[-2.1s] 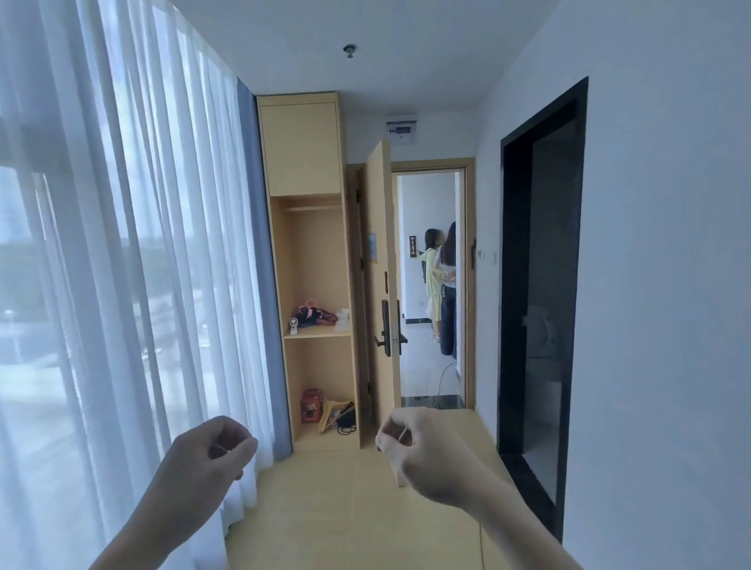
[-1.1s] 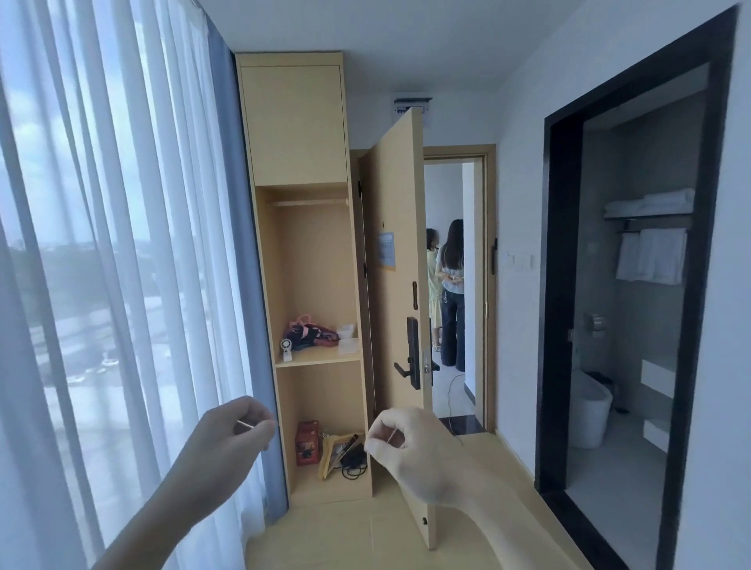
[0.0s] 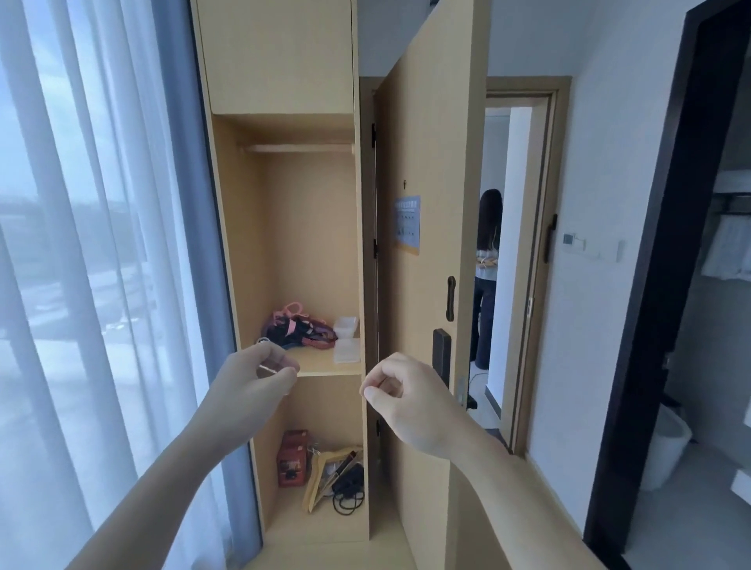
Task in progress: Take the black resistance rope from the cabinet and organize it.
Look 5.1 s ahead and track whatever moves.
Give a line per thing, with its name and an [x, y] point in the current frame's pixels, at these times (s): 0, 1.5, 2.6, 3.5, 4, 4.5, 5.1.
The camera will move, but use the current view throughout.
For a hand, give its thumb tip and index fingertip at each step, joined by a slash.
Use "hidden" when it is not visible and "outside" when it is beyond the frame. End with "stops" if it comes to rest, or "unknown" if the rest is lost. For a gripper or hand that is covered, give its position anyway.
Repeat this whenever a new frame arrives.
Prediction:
black resistance rope with hooks: hidden [299, 329] [299, 329] [300, 328] [294, 339] [306, 323] [316, 300]
left hand: [286, 373]/[298, 374] [297, 304]/[300, 304] [284, 311]/[288, 310] [291, 326]/[289, 326] [282, 318]/[285, 315] [287, 313]/[285, 306] [312, 303]/[306, 300]
right hand: [366, 386]/[363, 398] [342, 297]/[339, 298] [307, 303]/[306, 303] [314, 315]/[314, 317] [296, 327]/[299, 323] [311, 310]/[308, 307] [315, 281]/[311, 280]

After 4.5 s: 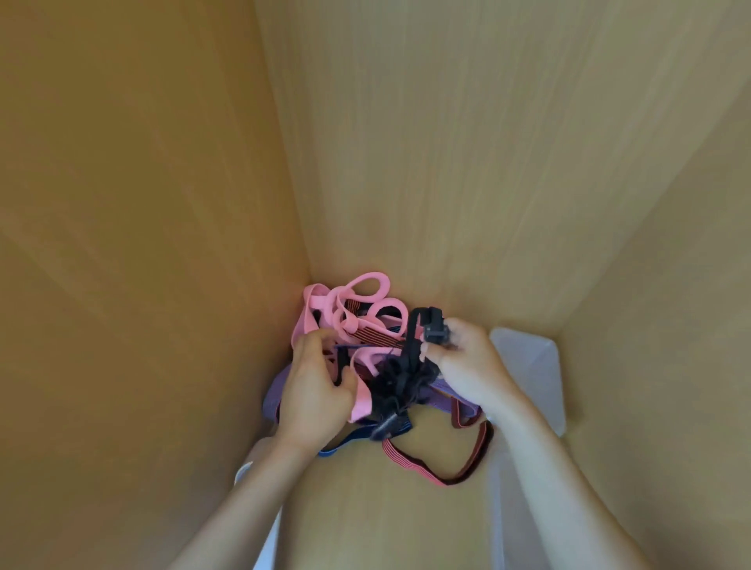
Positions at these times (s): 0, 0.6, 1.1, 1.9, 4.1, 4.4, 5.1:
black resistance rope with hooks: [405, 370] [455, 336] [500, 378] [480, 392] [484, 363] [496, 371] [415, 332]
pink resistance band: [361, 385] [367, 441] stops
left hand: [348, 366]/[340, 337] [441, 359]/[412, 307] [483, 369]/[485, 370] [445, 372]/[437, 395] unknown
right hand: [426, 348]/[421, 343] [482, 317]/[467, 312] [530, 315]/[517, 295] [523, 346]/[497, 346] [594, 296]/[582, 256] [597, 285]/[593, 258] [504, 365]/[508, 327]

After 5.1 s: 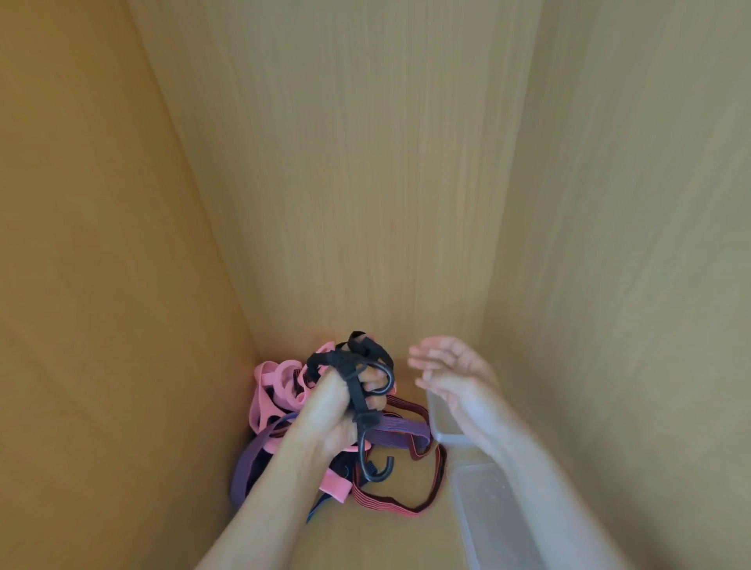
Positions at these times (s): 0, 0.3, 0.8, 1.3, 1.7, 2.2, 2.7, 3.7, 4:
black resistance rope with hooks: [356, 376] [367, 394] [405, 392] [436, 366] [443, 341] [452, 297] [489, 305] [441, 424] [432, 426]
left hand: [379, 369]/[377, 369] [394, 395]/[403, 384] [359, 427]/[376, 413] [342, 424]/[367, 410] [338, 417]/[353, 409] [324, 417]/[323, 420] [363, 419]/[358, 425] [367, 420]/[380, 373] [376, 398]/[404, 370]
right hand: [422, 379]/[417, 349] [386, 399]/[394, 397] [488, 286]/[490, 306] [500, 277]/[514, 240] [522, 237]/[555, 217] [543, 163]/[549, 126] [556, 161]/[575, 115] [417, 327]/[419, 330] [411, 361]/[417, 370]

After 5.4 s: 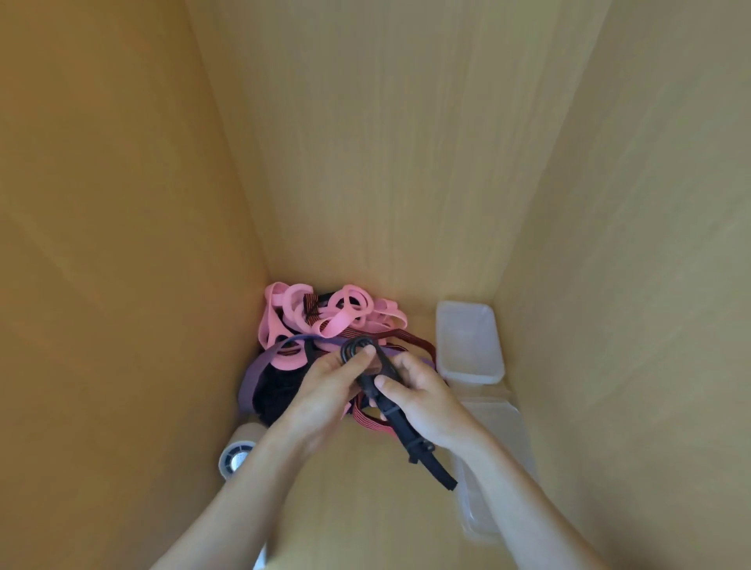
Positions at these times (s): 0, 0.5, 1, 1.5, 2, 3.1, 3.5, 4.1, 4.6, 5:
black resistance rope with hooks: [399, 417] [367, 458] [361, 503] [369, 517] [301, 476] stops
black resistance rope with hooks: [279, 391] [279, 391] [279, 391] [279, 391] [287, 385] [303, 302] [319, 267] [363, 244] [362, 260] [354, 300]
left hand: [371, 351]/[382, 366] [320, 433]/[327, 446] [311, 491]/[315, 478] [312, 470]/[313, 453] [284, 471]/[298, 456] [302, 374]/[288, 353] [326, 335]/[303, 320] [319, 320]/[330, 308] [322, 290]/[319, 287] [330, 281]/[320, 282]
right hand: [377, 380]/[379, 380] [395, 479]/[395, 470] [384, 519]/[382, 513] [355, 474]/[359, 451] [298, 365]/[304, 368] [328, 238]/[326, 242] [346, 189]/[343, 198] [424, 167]/[422, 173] [426, 211]/[425, 214] [369, 276]/[375, 283]

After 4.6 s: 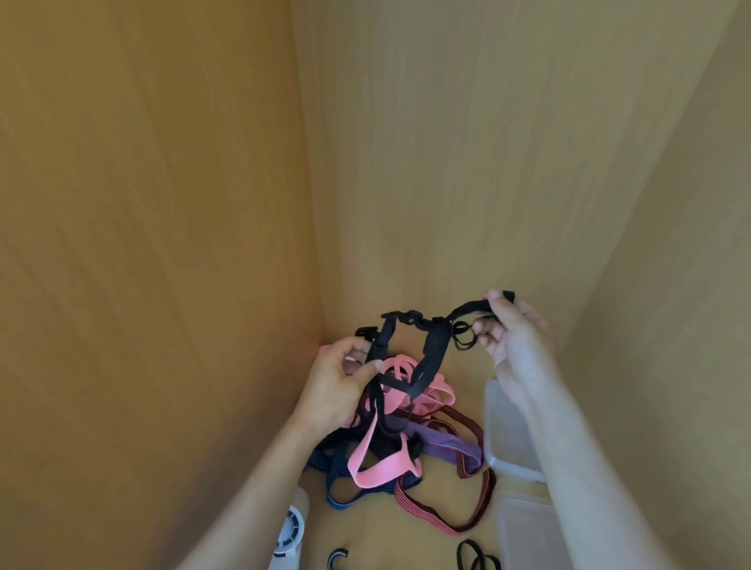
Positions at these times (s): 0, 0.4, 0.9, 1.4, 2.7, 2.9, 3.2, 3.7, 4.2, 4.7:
black resistance rope with hooks: [422, 338] [411, 376] [401, 363] [401, 372] [411, 369] [422, 352] [425, 330] [449, 306] [466, 276] [508, 264]
pink resistance band: [379, 456] [379, 456] [426, 441] [433, 466] [450, 469] stops
left hand: [379, 361]/[377, 358] [387, 354]/[378, 353] [391, 353]/[392, 354] [386, 359]/[391, 361] [368, 347]/[381, 343] [369, 322]/[382, 319] [383, 261]/[396, 263] [423, 223]/[436, 226] [430, 192]/[442, 195] [411, 291]/[402, 300]
right hand: [485, 298]/[484, 301] [426, 354]/[431, 360] [400, 385]/[403, 388] [410, 392]/[425, 404] [447, 354]/[439, 360] [471, 337]/[468, 347] [496, 353]/[492, 370] [492, 361]/[491, 364] [453, 298]/[446, 307] [522, 267]/[531, 260]

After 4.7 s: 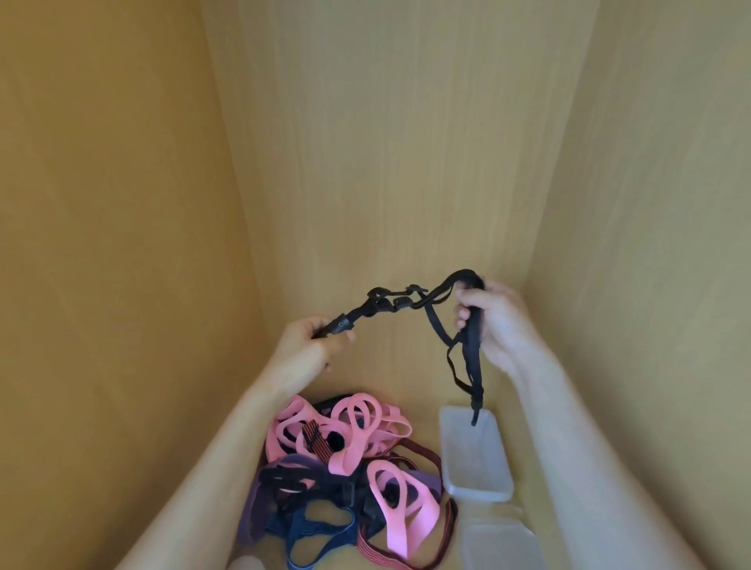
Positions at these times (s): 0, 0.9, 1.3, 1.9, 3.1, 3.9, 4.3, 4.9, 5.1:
black resistance rope with hooks: [434, 300] [402, 301] [423, 311] [422, 318] [419, 507] outside outside outside outside
left hand: [351, 332]/[344, 342] [318, 276]/[320, 283] [373, 400]/[375, 395] [423, 384]/[415, 389] [392, 504]/[398, 513] outside outside outside outside/[329, 544]
right hand: [449, 301]/[456, 293] [438, 317]/[442, 323] [447, 267]/[455, 272] [432, 258]/[442, 265] [401, 494]/[407, 426] outside outside outside outside/[372, 555]

